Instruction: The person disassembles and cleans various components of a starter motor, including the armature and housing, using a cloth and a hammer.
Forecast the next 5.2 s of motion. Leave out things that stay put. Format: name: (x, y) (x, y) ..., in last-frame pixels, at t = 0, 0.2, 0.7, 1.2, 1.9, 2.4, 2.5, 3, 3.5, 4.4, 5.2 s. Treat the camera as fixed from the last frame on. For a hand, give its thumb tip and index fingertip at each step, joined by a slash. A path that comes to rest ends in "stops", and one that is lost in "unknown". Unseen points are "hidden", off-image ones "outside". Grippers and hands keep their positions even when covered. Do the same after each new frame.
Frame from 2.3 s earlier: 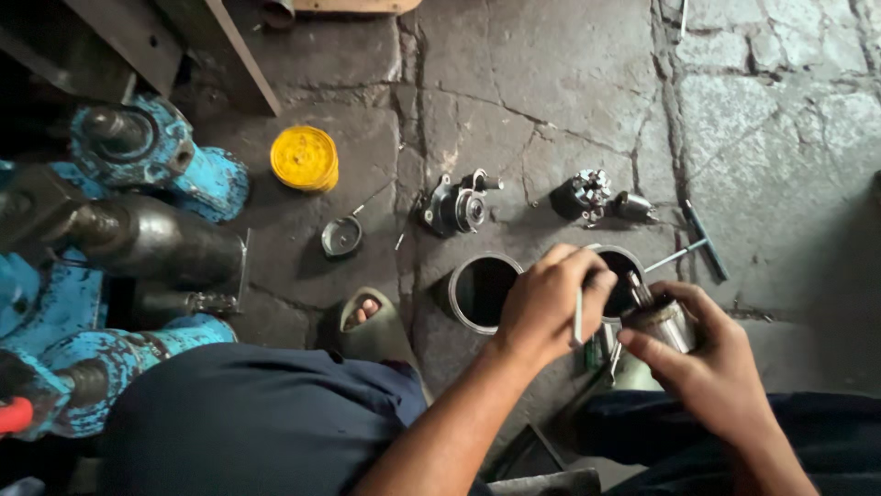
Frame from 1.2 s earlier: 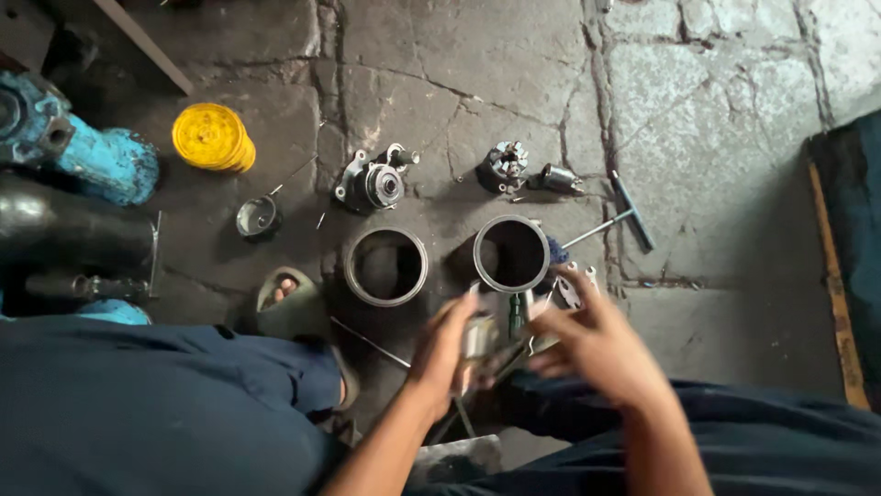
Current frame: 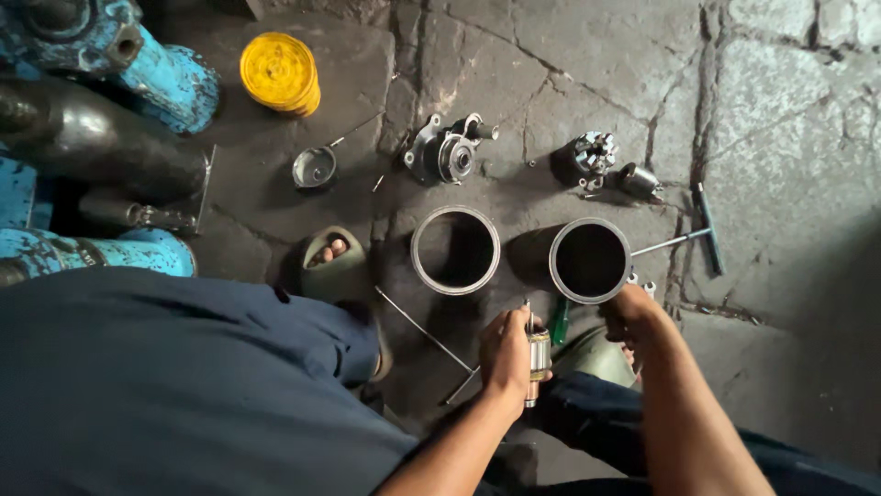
starter motor armature: (537, 355) (532, 350) (509, 341) (477, 306) (477, 305) (480, 304) (478, 303) (475, 300) stops
metal-handled claw hammer: (618, 314) (648, 300) (789, 312) (542, 311) (515, 309) (523, 303) (523, 301) (509, 308) (506, 303) (508, 303) (522, 289)
left hand: (524, 308)/(538, 325) (516, 302)/(532, 320) (486, 296)/(506, 311) (508, 291)/(475, 286) (502, 298)/(486, 300) (502, 294)/(486, 297) (502, 296)/(488, 296) (497, 293)/(484, 292) (500, 299)/(488, 295) (498, 292)/(483, 294) (496, 289)/(480, 290)
right hand: (604, 287)/(605, 295) (642, 285)/(625, 295) (714, 355)/(695, 354) (540, 344)/(533, 383) (520, 336)/(518, 372) (528, 338)/(518, 365) (529, 337)/(520, 367) (515, 337)/(515, 368) (513, 328)/(518, 362) (517, 330)/(514, 367) (527, 315)/(523, 349)

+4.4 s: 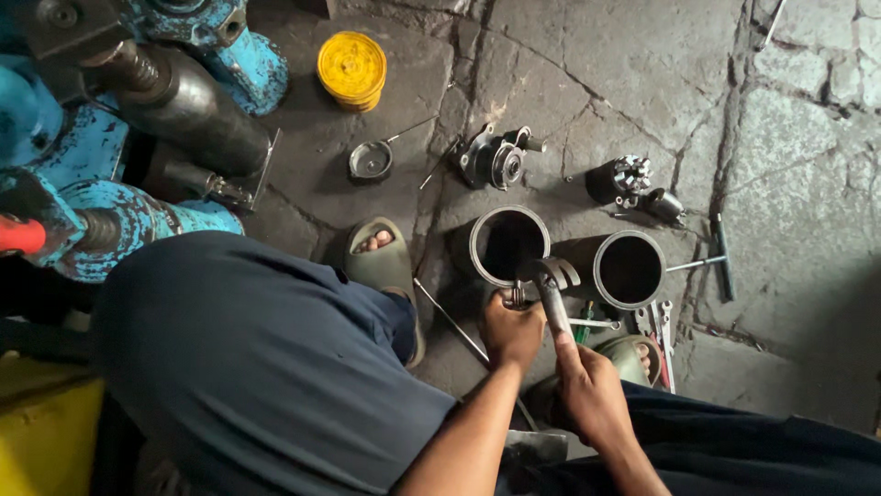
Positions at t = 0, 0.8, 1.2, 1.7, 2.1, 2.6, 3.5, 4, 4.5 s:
metal-handled claw hammer: (556, 311) (573, 300) (576, 303) (563, 298) (561, 301) (562, 301) (595, 293) (547, 301) (594, 286)
left hand: (546, 301)/(528, 302) (543, 298)/(524, 298) (541, 296)/(526, 299) (558, 307)/(527, 293) (553, 304)/(538, 308) (551, 307)/(540, 320) (550, 299)/(532, 303) (544, 304)/(530, 300) (545, 303)/(516, 288)
right hand: (565, 338)/(557, 374) (578, 324)/(569, 357) (582, 331)/(576, 368) (571, 325)/(564, 360) (567, 328)/(565, 364) (567, 329)/(568, 363) (600, 321)/(586, 362) (556, 327)/(562, 366) (595, 307)/(572, 344)

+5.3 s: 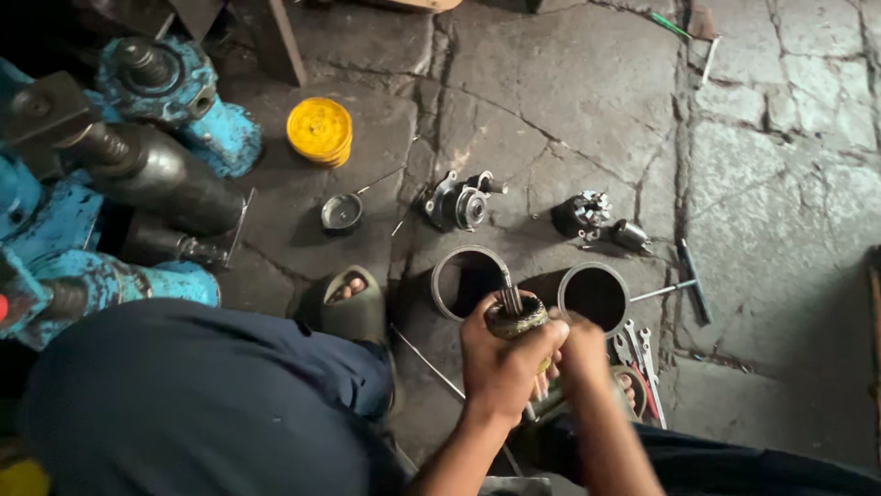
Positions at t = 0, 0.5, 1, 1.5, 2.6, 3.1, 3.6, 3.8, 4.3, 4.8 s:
starter motor armature: (519, 328) (569, 382) (591, 384) (536, 334) hidden (572, 288) (606, 237) (600, 231) (592, 234) (585, 242)
metal-handled claw hammer: (548, 400) (521, 384) stops
dark blue cloth: hidden hidden hidden hidden (734, 275) outside (722, 173) (693, 209) (717, 227) (656, 245)
left hand: (557, 326)/(541, 311) (589, 387)/(604, 351) (620, 404)/(590, 369) (564, 346)/(531, 314) (671, 322)/(704, 211) (596, 312)/(567, 265) (649, 262)/(608, 216) (646, 251)/(604, 210) (636, 266)/(603, 245) (624, 277)/(580, 233)
right hand: (550, 314)/(542, 322) (582, 295)/(562, 299) (598, 339)/(591, 338) (613, 343)/(641, 316) (732, 265)/(738, 236) (811, 182)/(795, 167) (708, 201)/(707, 158) (684, 217)/(680, 187) (705, 233)/(713, 199) (632, 236)/(633, 212)

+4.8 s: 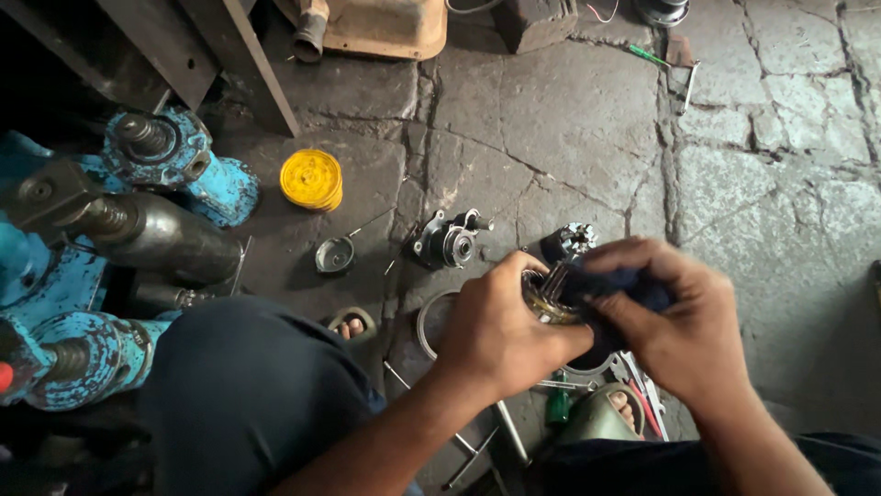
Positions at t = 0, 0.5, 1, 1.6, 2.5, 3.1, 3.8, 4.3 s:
starter motor armature: (546, 296) (548, 303) (540, 300) (566, 304) (567, 336) (554, 313) (591, 349) (562, 319)
dark blue cloth: (614, 299) (604, 312) (579, 291) (683, 295) (636, 351) (625, 321) (717, 368) hidden
left hand: (581, 332)/(544, 286) (578, 331)/(546, 275) (557, 301)/(523, 267) (621, 327)/(599, 309) (590, 381)/(574, 294) (587, 359)/(570, 288) (624, 373)/(609, 301) (613, 338)/(584, 278)
right hand: (591, 290)/(592, 267) (564, 299)/(577, 278) (555, 277)/(589, 296) (700, 242)/(709, 234) (590, 351)/(596, 322) (597, 290)/(636, 298) (676, 327)/(661, 311) outside

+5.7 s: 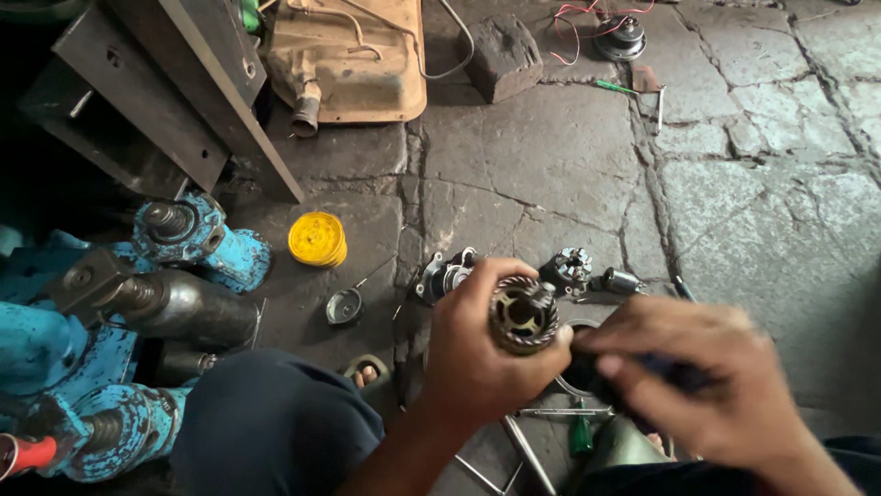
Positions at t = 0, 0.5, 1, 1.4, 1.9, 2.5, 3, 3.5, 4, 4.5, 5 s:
starter motor armature: (523, 316) (550, 352) (538, 334) (547, 337) (544, 340) (526, 331) (525, 335) (535, 342) (533, 338) (541, 348) (542, 342)
dark blue cloth: (663, 375) (633, 356) (608, 339) (621, 346) (620, 354) (627, 363) (643, 346) (625, 358) (600, 356) (617, 351) (584, 347)
left hand: (564, 336)/(529, 279) (592, 386)/(565, 304) (575, 369)/(551, 299) (589, 368)/(554, 302) (596, 371)/(552, 299) (528, 319)/(516, 265) (528, 334)/(515, 272) (529, 337)/(523, 279) (510, 335)/(516, 285) (518, 359)/(515, 308) (537, 376)/(515, 331)
right hand: (607, 367)/(585, 346) (604, 345)/(601, 325) (559, 341)/(561, 299) (635, 295)/(592, 305) (596, 320)/(594, 305) (596, 338)/(594, 316) (622, 323)/(623, 275) (575, 355)/(584, 326) (571, 345)/(579, 320) (583, 357)/(579, 322) (559, 350)/(572, 317)

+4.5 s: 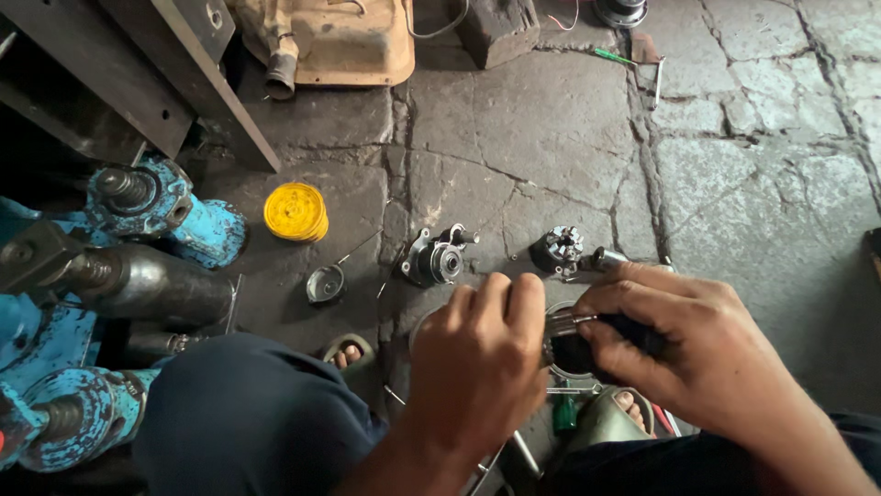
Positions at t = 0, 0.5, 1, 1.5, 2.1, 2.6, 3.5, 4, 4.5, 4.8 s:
starter motor armature: (548, 335) (546, 328) (537, 325) (537, 325) (560, 322) (564, 327) (549, 344) (546, 358) (531, 347) (533, 351)
dark blue cloth: (626, 339) (592, 334) (629, 319) (625, 325) (640, 333) (638, 330) (621, 346) (634, 348) (675, 350) (658, 358)
left hand: (522, 345)/(522, 293) (539, 362)/(519, 316) (555, 354)/(515, 304) (548, 353)/(512, 302) (522, 341)/(522, 311) (532, 357)/(524, 314) (527, 379)/(513, 326) (551, 397)/(523, 344) (570, 373)/(533, 322) (567, 373)/(527, 316)
right hand: (590, 345)/(587, 308) (565, 337)/(579, 302) (596, 304)/(589, 283) (590, 310)/(581, 284) (604, 329)/(598, 304) (610, 330)/(604, 301) (588, 344)/(583, 324) (609, 326)/(610, 303) (648, 309)/(646, 295) (630, 319)/(620, 306)

